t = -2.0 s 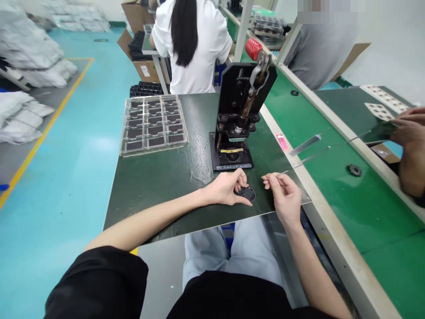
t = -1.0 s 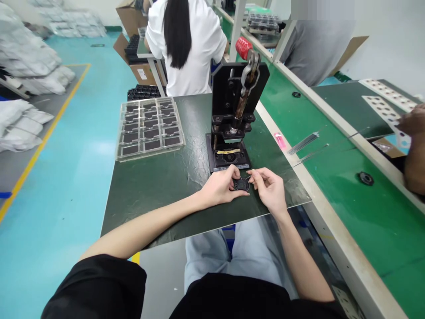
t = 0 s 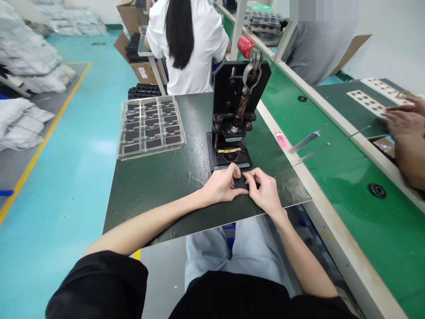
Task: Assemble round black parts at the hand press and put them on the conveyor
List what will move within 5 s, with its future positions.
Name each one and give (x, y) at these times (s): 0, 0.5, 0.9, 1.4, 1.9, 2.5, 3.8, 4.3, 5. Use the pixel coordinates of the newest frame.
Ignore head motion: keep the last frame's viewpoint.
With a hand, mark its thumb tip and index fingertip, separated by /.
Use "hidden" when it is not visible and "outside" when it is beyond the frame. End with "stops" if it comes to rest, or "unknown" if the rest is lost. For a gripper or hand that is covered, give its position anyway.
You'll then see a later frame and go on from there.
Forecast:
round black part: (240, 182) (242, 183) (243, 184) (234, 155) (233, 155) (231, 155) (231, 155) (230, 154) (356, 185)
left hand: (249, 195)/(237, 178) (251, 197)/(242, 175) (249, 237)/(250, 237) (248, 234)/(245, 236) (246, 235)/(245, 238) (245, 232)/(243, 236) (246, 234)/(243, 236) (243, 233)/(240, 235) (239, 232)/(235, 232)
right hand: (246, 172)/(249, 181) (265, 179)/(255, 178) (243, 191)/(246, 178) (233, 163)/(236, 153) (234, 160)/(236, 149) (239, 22)/(243, 60) (276, 37)/(271, 66) (220, 155)/(237, 154) (343, 186)/(357, 187)

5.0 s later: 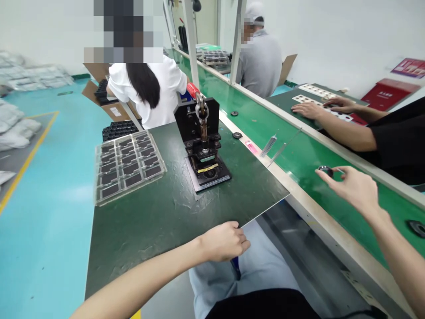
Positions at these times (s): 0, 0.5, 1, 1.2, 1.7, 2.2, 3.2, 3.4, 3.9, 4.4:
round black part: (325, 171) (302, 149) hidden hidden hidden hidden hidden hidden hidden hidden
round black part: (237, 136) (237, 136) (237, 135) (237, 136) (241, 185) (240, 200) (240, 205) (239, 205) stops
left hand: (241, 247)/(237, 249) (240, 247)/(238, 249) (241, 248)/(238, 249) (243, 249)/(238, 249) (242, 219)/(245, 210) (240, 218)/(246, 200) (248, 216)/(239, 195) (246, 214)/(238, 198) stops
right hand: (316, 174)/(327, 172) (308, 139)/(312, 140) (235, 139)/(239, 137) (233, 136)/(240, 136) (239, 174)/(240, 184) (237, 164)/(230, 164) (242, 183)/(237, 184) (242, 193)/(239, 199) (241, 195)/(238, 200) (238, 195)/(236, 202)

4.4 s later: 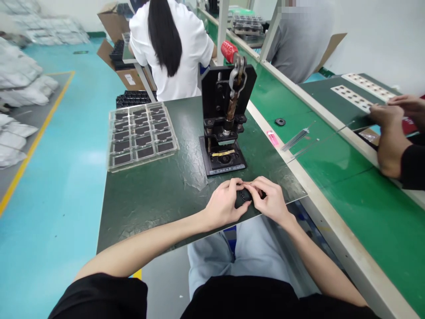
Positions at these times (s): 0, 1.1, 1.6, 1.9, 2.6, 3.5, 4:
round black part: (243, 196) (244, 192) (239, 195) (238, 196) (244, 193) (244, 189) (225, 156)
left hand: (249, 203)/(245, 187) (248, 202)/(243, 187) (245, 201)/(242, 188) (243, 200)/(242, 187) (247, 201)/(241, 182) (239, 239)/(239, 239) (238, 239)/(239, 239)
right hand: (248, 185)/(244, 192) (251, 181)/(247, 184) (247, 184)/(243, 190) (244, 186)/(246, 195) (257, 191)/(254, 184) (244, 197)/(239, 182) (228, 164)/(225, 150)

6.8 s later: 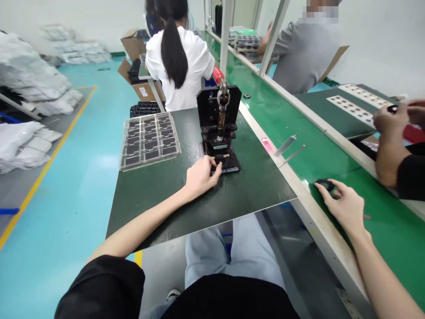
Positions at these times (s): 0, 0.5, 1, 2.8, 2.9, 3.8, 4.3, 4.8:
round black part: (325, 185) (270, 187) (272, 190) (268, 181) hidden hidden hidden hidden
round black part: hidden hidden hidden (263, 100) (263, 100) (263, 100) (262, 111) (269, 123)
left hand: (221, 167)/(215, 166) (216, 160)/(208, 166) (254, 193)/(248, 196) (259, 212)/(266, 193) (261, 212)/(267, 193) (263, 213)/(268, 193) (262, 214)/(268, 193) (263, 209)/(267, 191)
right hand: (317, 181)/(324, 184) (265, 196)/(261, 186) (266, 199)/(262, 204) (287, 105)/(289, 105) (283, 115)/(285, 115) (271, 129)/(271, 127) (256, 121)/(258, 115) (265, 131)/(266, 133)

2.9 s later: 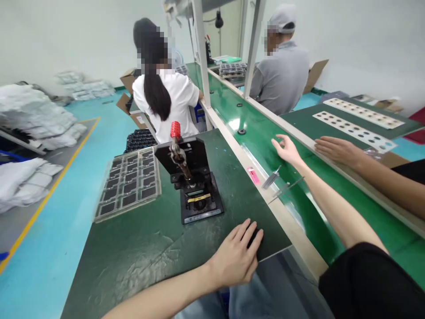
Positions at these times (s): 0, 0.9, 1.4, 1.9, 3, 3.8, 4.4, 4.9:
round black part: (242, 131) (242, 131) (245, 139) (254, 151) (230, 233) stops
left hand: (255, 259)/(260, 232) (257, 260)/(261, 232) (257, 262)/(261, 232) (256, 254)/(260, 230) (219, 243)/(213, 224) (217, 247)/(219, 231) (217, 247)/(219, 230) (219, 246)/(216, 227)
right hand: (269, 138)/(272, 136) (259, 152)/(260, 148) (244, 143)/(246, 137) (253, 154)/(256, 156) (239, 212)/(232, 211) (207, 190)/(209, 193) (204, 192)/(207, 194) (205, 193)/(206, 191)

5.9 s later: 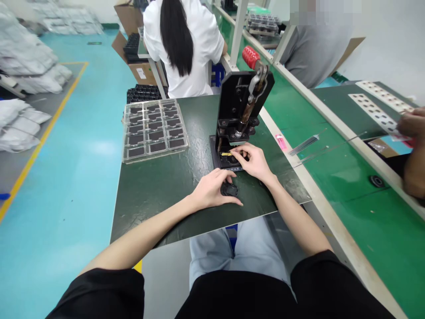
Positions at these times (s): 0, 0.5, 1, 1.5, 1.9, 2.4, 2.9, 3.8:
right hand: (231, 152)/(231, 154) (231, 151)/(232, 155) (243, 181)/(244, 187) (239, 184)/(241, 190) (239, 186)/(243, 194) (258, 178)/(263, 168) (249, 183)/(246, 181) (243, 188)/(237, 190)

